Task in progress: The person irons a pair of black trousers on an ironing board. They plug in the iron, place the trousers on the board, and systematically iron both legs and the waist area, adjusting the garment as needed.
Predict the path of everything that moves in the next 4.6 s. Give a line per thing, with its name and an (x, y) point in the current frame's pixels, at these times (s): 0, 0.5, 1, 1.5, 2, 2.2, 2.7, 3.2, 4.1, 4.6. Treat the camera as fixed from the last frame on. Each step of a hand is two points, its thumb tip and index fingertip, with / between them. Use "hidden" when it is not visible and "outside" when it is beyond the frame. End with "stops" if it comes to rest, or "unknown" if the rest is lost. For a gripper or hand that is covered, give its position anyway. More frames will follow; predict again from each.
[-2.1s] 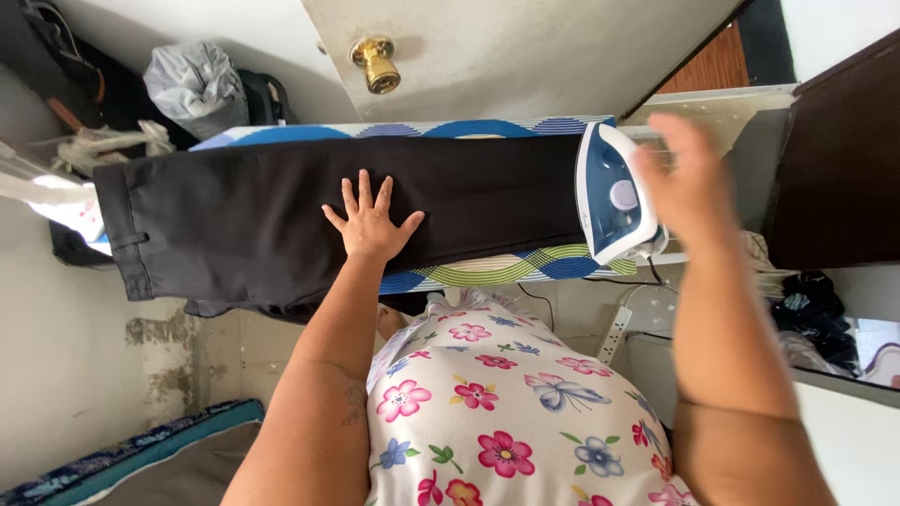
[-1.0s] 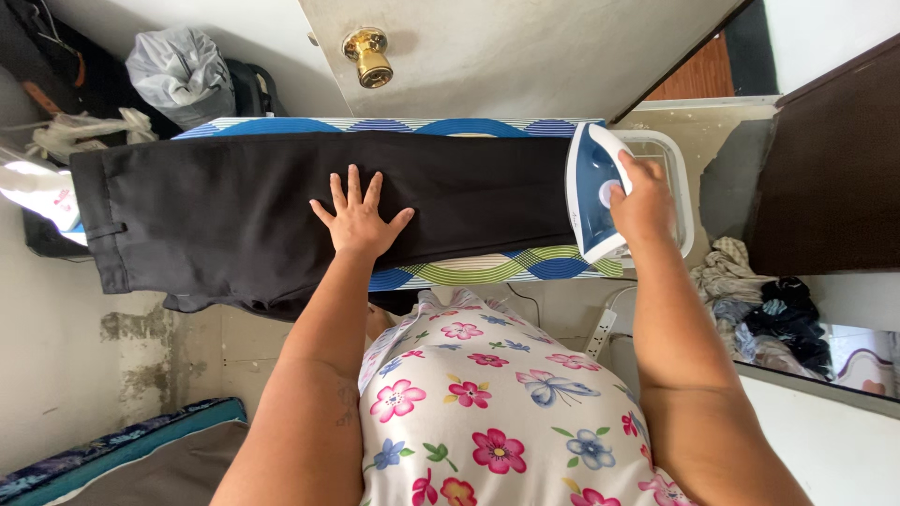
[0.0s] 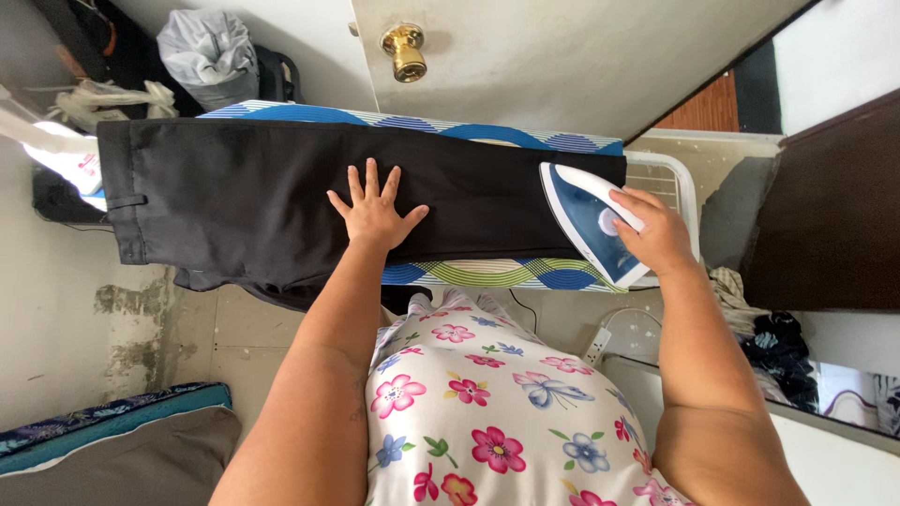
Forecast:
blue and white steam iron: (599, 222) (609, 202) (615, 212) (621, 216) (623, 224) (624, 219) (628, 219) (600, 244) (587, 220) (600, 215)
right hand: (615, 221)/(614, 191) (620, 203)/(633, 166) (627, 210)/(640, 173) (634, 216)/(647, 178) (636, 223)/(649, 186) (636, 218)/(650, 181) (639, 218)/(653, 181) (615, 246)/(615, 213) (601, 220)/(610, 182) (612, 216)/(625, 177)

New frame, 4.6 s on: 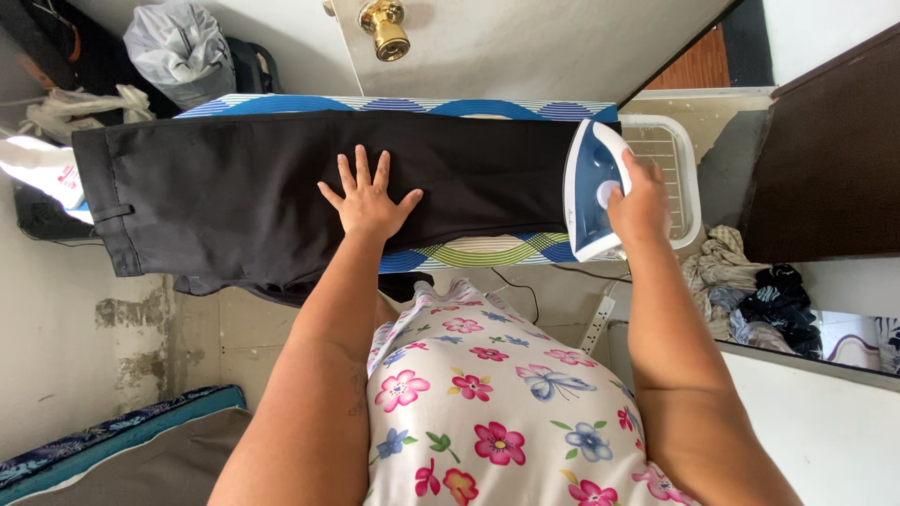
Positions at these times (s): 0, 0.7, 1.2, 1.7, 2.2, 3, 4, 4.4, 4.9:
blue and white steam iron: (600, 191) (605, 189) (598, 199) (557, 186) (548, 181) (540, 175) (495, 174) (479, 175) (461, 175)
left hand: (421, 196)/(385, 153) (422, 196)/(384, 152) (422, 195)/(385, 149) (419, 196)/(385, 150) (367, 189)/(333, 147) (363, 190)/(327, 147) stops
right hand: (613, 191)/(626, 149) (619, 187)/(633, 146) (614, 205)/(618, 169) (570, 186)/(566, 151) (563, 180)/(558, 143) (555, 177)/(549, 141) (509, 174)/(496, 140) (495, 174)/(480, 141) (477, 171)/(459, 140)

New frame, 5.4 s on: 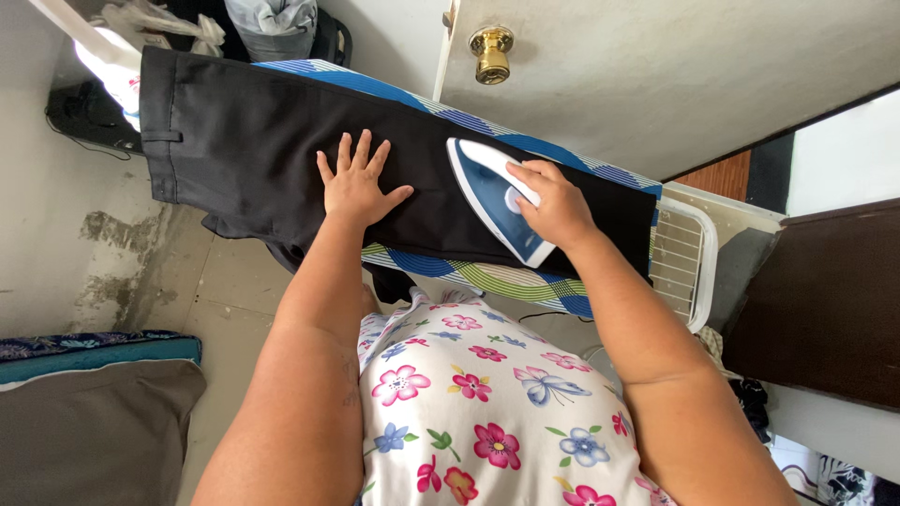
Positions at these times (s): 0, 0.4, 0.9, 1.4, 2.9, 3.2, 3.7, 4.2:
blue and white steam iron: (503, 198) (508, 195) (585, 212) (640, 232) (663, 240) (664, 247) (661, 252) (604, 238)
left hand: (412, 193)/(386, 142) (412, 192)/(384, 141) (442, 196)/(399, 145) (498, 211)/(459, 155) unknown
right hand: (517, 201)/(508, 166) (523, 194)/(517, 159) (596, 215)/(605, 178) (654, 235)/(669, 199) (678, 245)/(698, 209) (679, 252)/(699, 216) (674, 259)/(687, 224) (620, 240)/(617, 210)

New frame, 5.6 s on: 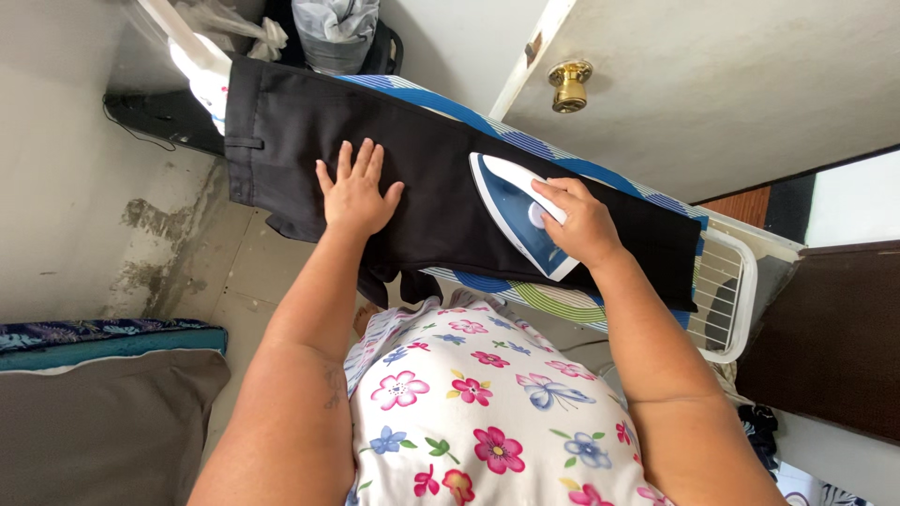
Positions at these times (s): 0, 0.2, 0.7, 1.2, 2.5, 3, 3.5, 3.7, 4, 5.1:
blue and white steam iron: (527, 214) (516, 206) (514, 194) (481, 176) (420, 152) (405, 144) (398, 141) (403, 142) (400, 144) (487, 194)
left hand: (399, 188)/(377, 146) (400, 183)/(378, 142) (347, 177)/(317, 142) (351, 174)/(311, 128) (351, 170)/(313, 123) (354, 171)/(317, 126) (352, 169)/(316, 127) (349, 168)/(313, 125) (351, 168)/(314, 122) (367, 178)/(368, 135)
right hand: (542, 216)/(534, 184) (530, 206)/(522, 174) (527, 196)/(521, 162) (495, 177)/(488, 141) (437, 155)/(424, 119) (424, 148)/(409, 110) (421, 145)/(406, 109) (427, 146)/(411, 110) (427, 149)/(411, 114) (507, 198)/(500, 162)

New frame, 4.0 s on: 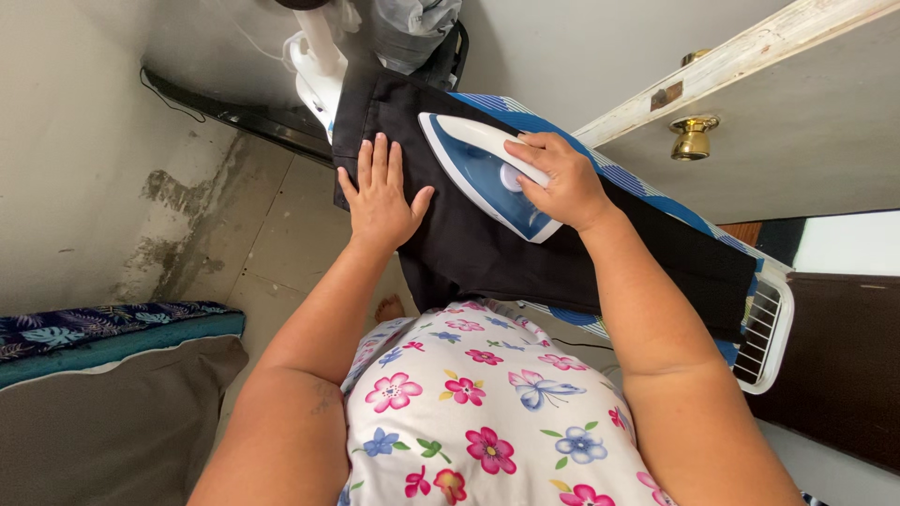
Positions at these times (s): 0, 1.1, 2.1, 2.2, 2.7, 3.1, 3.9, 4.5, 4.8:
blue and white steam iron: (494, 174) (579, 224) (622, 266) (628, 270) (646, 277) (660, 281) (692, 284) (717, 286) (720, 288)
left hand: (430, 191)/(392, 144) (443, 200)/(445, 156) (525, 251)/(504, 196) (517, 253)/(497, 197) (523, 264)/(507, 216) (529, 267)/(509, 214) (532, 268)/(510, 214) (534, 270)/(520, 219) (535, 270)/(521, 219)
right hand: (521, 179)/(509, 144) (601, 228)/(597, 192) (641, 271)/(644, 237) (646, 275)/(649, 240) (661, 282)/(669, 247) (675, 288)/(687, 253) (708, 291)/(725, 255) (730, 295)/(755, 260) (732, 297)/(759, 261)

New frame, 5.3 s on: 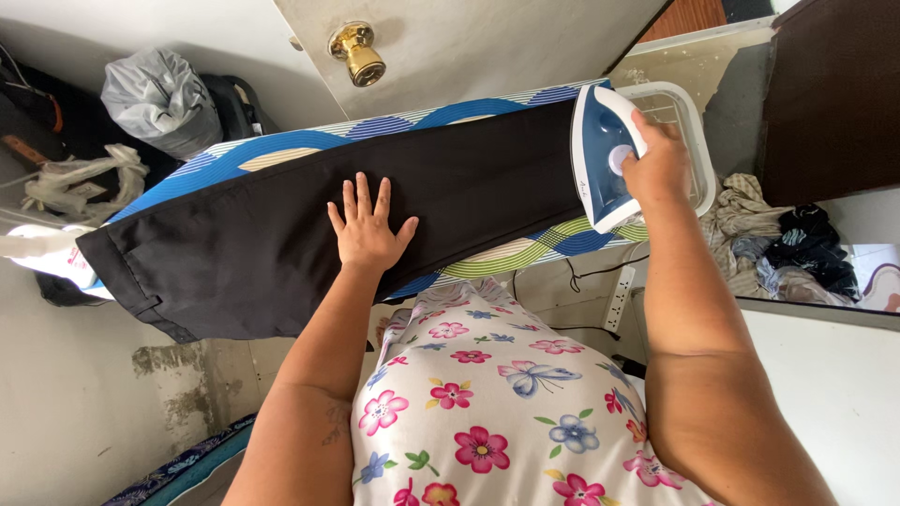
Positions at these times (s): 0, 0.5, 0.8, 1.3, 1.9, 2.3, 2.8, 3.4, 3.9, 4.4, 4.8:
blue and white steam iron: (609, 157) (607, 158) (660, 151) (673, 179) (706, 158) stops
black trousers: (360, 212) (360, 212) (360, 212) (360, 212) (360, 212) (357, 223) (367, 210) (337, 150) (325, 132) (312, 126) (308, 133)
left hand: (415, 221)/(383, 180) (412, 220)/(380, 180) (410, 219)/(377, 179) (411, 220)/(380, 177) (422, 221)/(391, 177) (377, 233)/(363, 205) (245, 282)/(203, 280) (201, 143)/(191, 145) (190, 100)/(154, 100) (255, 181)/(208, 150) (257, 178)/(207, 149)
right hand: (626, 160)/(635, 112) (629, 160)/(636, 113) (675, 156)/(693, 109) (686, 179)/(697, 141) (568, 219)/(568, 187) (482, 237)/(448, 210) (503, 190)/(479, 164) (524, 119)/(504, 98) (530, 106)/(522, 83) (562, 61)/(552, 58) (558, 111)/(564, 92)

